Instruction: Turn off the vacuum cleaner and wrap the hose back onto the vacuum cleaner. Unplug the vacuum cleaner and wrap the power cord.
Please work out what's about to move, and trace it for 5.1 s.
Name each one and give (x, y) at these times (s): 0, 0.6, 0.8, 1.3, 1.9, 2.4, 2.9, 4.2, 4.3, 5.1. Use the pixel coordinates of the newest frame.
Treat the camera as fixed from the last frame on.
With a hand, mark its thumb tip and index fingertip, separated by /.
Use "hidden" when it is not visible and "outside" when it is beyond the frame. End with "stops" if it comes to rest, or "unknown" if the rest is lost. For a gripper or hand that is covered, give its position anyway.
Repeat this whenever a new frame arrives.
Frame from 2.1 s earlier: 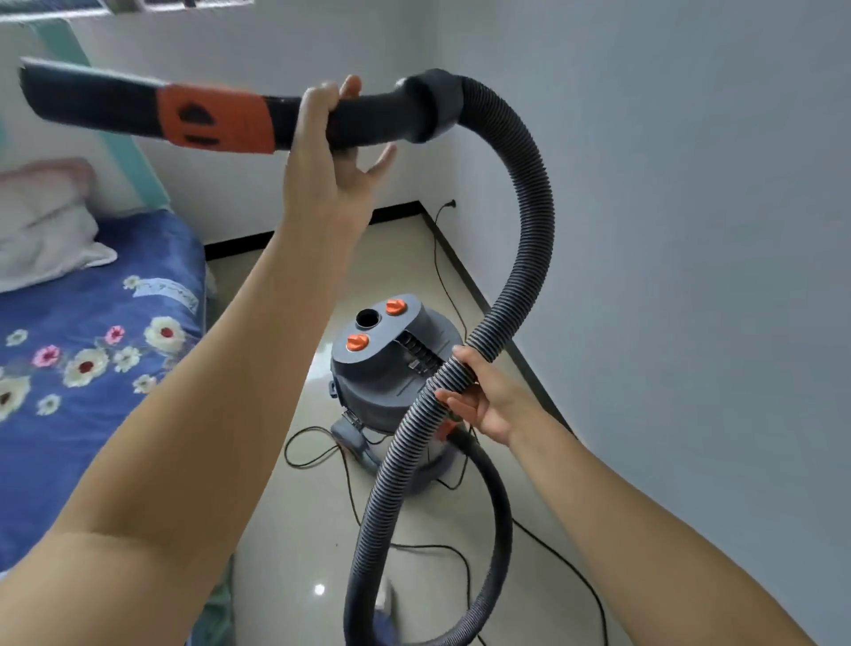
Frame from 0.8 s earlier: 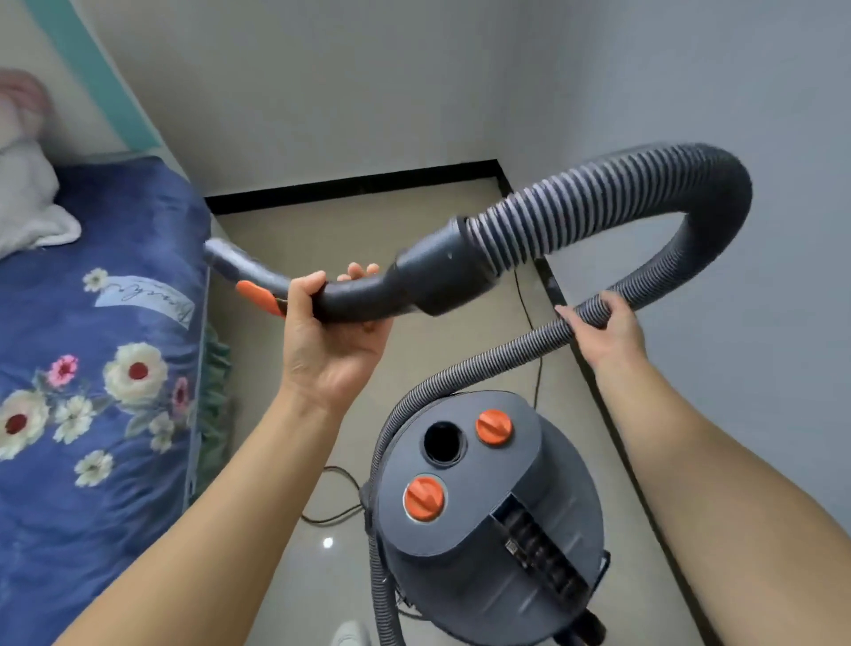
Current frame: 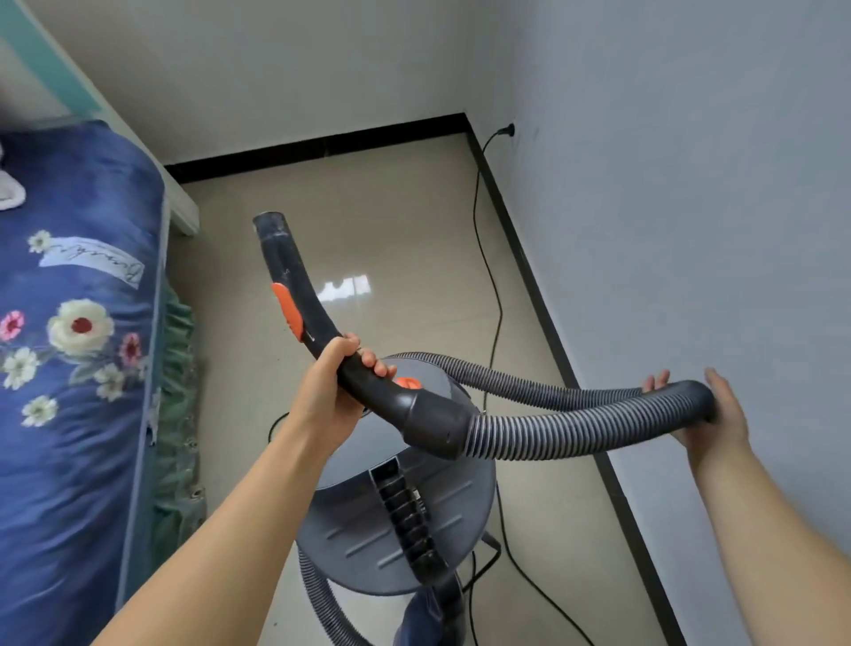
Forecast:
ribbed vacuum hose with nozzle: (612, 424) (506, 524) (468, 538) (465, 546) (472, 544) (459, 537) (450, 547) stops
left hand: (365, 340)/(357, 345) outside outside (380, 612)/(376, 612) (404, 591)/(410, 590) (334, 611)/(339, 602) (94, 530)/(130, 504) (209, 35)/(223, 51) (236, 12)/(247, 30) outside
right hand: (700, 356)/(665, 386) (516, 601)/(518, 611) (463, 607)/(470, 608) (464, 580)/(474, 580) (471, 563)/(486, 566) (485, 566)/(502, 544) (270, 490)/(288, 448) (306, 93)/(326, 98) (321, 77)/(341, 86) (477, 80)/(472, 73)

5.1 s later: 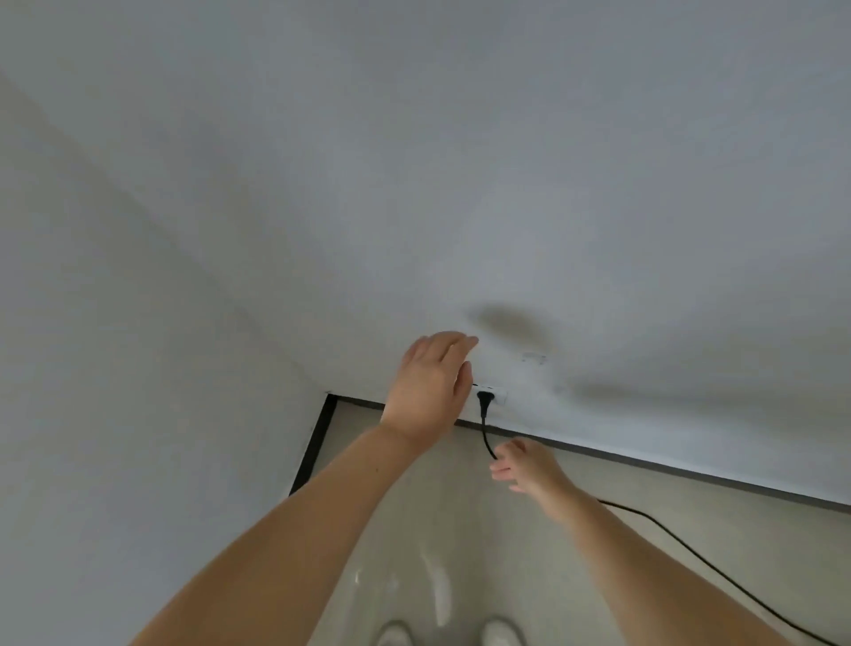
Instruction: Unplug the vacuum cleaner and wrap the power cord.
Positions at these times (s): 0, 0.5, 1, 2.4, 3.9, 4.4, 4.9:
black power cord with plug: (485, 433) (504, 453) (512, 441) (549, 505) outside hidden hidden
left hand: (462, 360)/(470, 340) (473, 345)/(482, 331) (470, 331)/(478, 320) (590, 561)/(602, 566) unknown
right hand: (505, 455)/(497, 462) (489, 400)/(481, 407) (489, 395)/(476, 406) (624, 455)/(608, 456) unknown

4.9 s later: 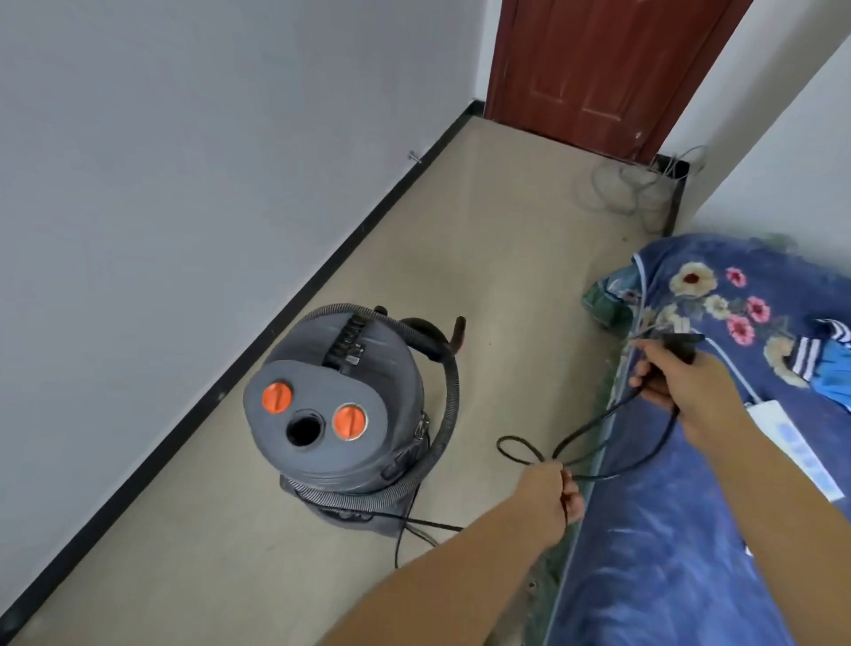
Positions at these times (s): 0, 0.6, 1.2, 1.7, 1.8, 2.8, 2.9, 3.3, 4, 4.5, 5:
black power cord with plug: (585, 429) (465, 256) (365, 275) (292, 269) (277, 271) (238, 375) (256, 375) (404, 454) (393, 417) (380, 362) (393, 384)
left hand: (557, 474)/(562, 474) (451, 272)/(454, 262) (341, 282)/(336, 274) (224, 310)/(218, 304) (209, 317)/(200, 306) (145, 550)/(141, 552) (163, 560)/(181, 564) (296, 541)/(294, 530) (398, 392)/(407, 370) (316, 349)/(326, 336) (329, 362)/(341, 345)
right hand: (649, 342)/(640, 347) (498, 316)/(490, 302) (414, 310)/(416, 307) (404, 266)/(404, 257) (408, 238)/(410, 229) (440, 353)/(425, 362) (481, 382)/(465, 395) (569, 396)/(567, 405) (373, 354)/(370, 352) (355, 353)/(341, 348) (373, 357)/(363, 360)

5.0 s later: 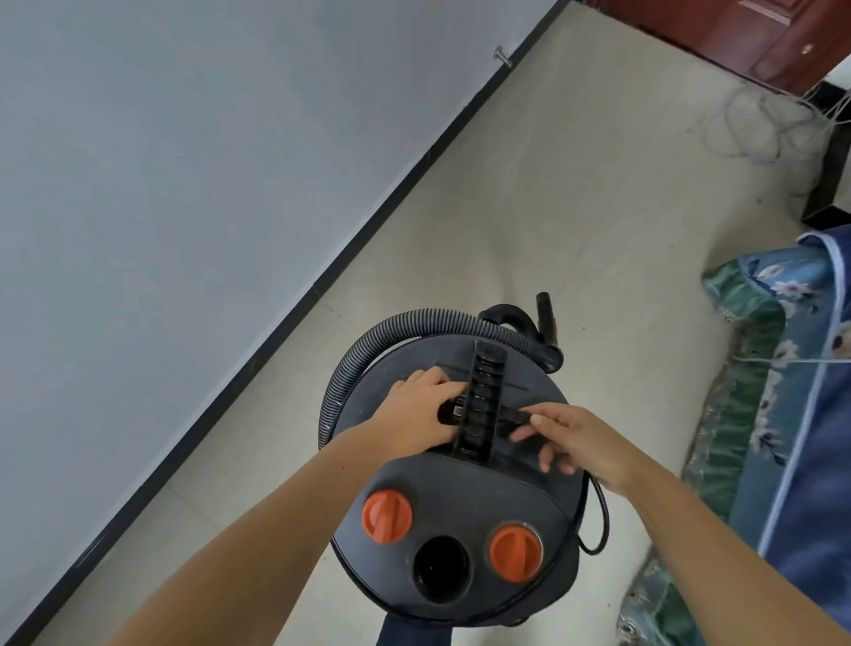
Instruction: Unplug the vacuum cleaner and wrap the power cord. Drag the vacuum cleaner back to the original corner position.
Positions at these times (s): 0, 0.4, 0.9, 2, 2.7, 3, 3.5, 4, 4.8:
gray canister vacuum cleaner: (455, 482) (455, 482) (455, 482) (453, 468) (507, 353) (576, 319) (599, 305) (597, 225) (609, 88)
black power cord with plug: (596, 490) (581, 476) (551, 413) (503, 176) stops
left hand: (464, 418)/(475, 384) (460, 417)/(461, 398) (294, 374)/(304, 362) (492, 455)/(465, 415) (536, 336)/(560, 296) (602, 307)/(633, 251) (593, 343)/(550, 280) (563, 244)/(546, 177) (597, 107)/(569, 56)
right hand: (534, 416)/(513, 414) (492, 402)/(479, 425) (628, 452)/(623, 452) (477, 379)/(450, 365) (558, 338)/(575, 310) (611, 333)/(662, 344) (622, 320)/(640, 341) (602, 221)/(604, 243) (626, 80)/(629, 103)

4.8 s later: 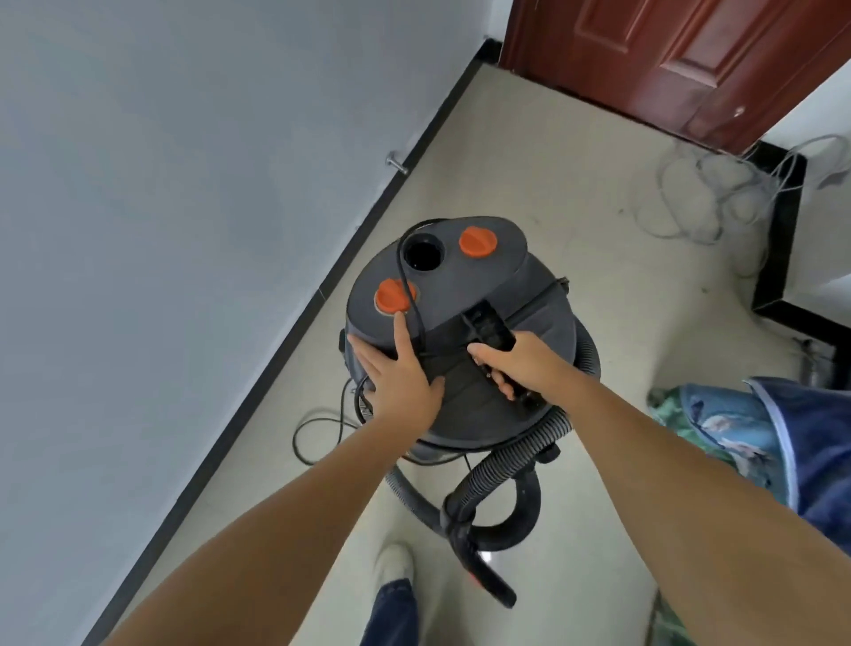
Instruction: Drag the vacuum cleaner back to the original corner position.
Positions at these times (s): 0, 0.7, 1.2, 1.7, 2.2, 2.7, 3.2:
gray canister vacuum cleaner: (459, 336) (486, 210) (539, 185) (732, 187) outside outside outside
left hand: (441, 373)/(394, 313) (441, 197)/(404, 219) (498, 178)/(448, 193) (710, 177)/(642, 188) outside/(796, 224) outside outside
right hand: (469, 347)/(482, 367) (516, 206)/(521, 205) (583, 179)/(593, 176) (776, 192)/(786, 184) outside outside outside

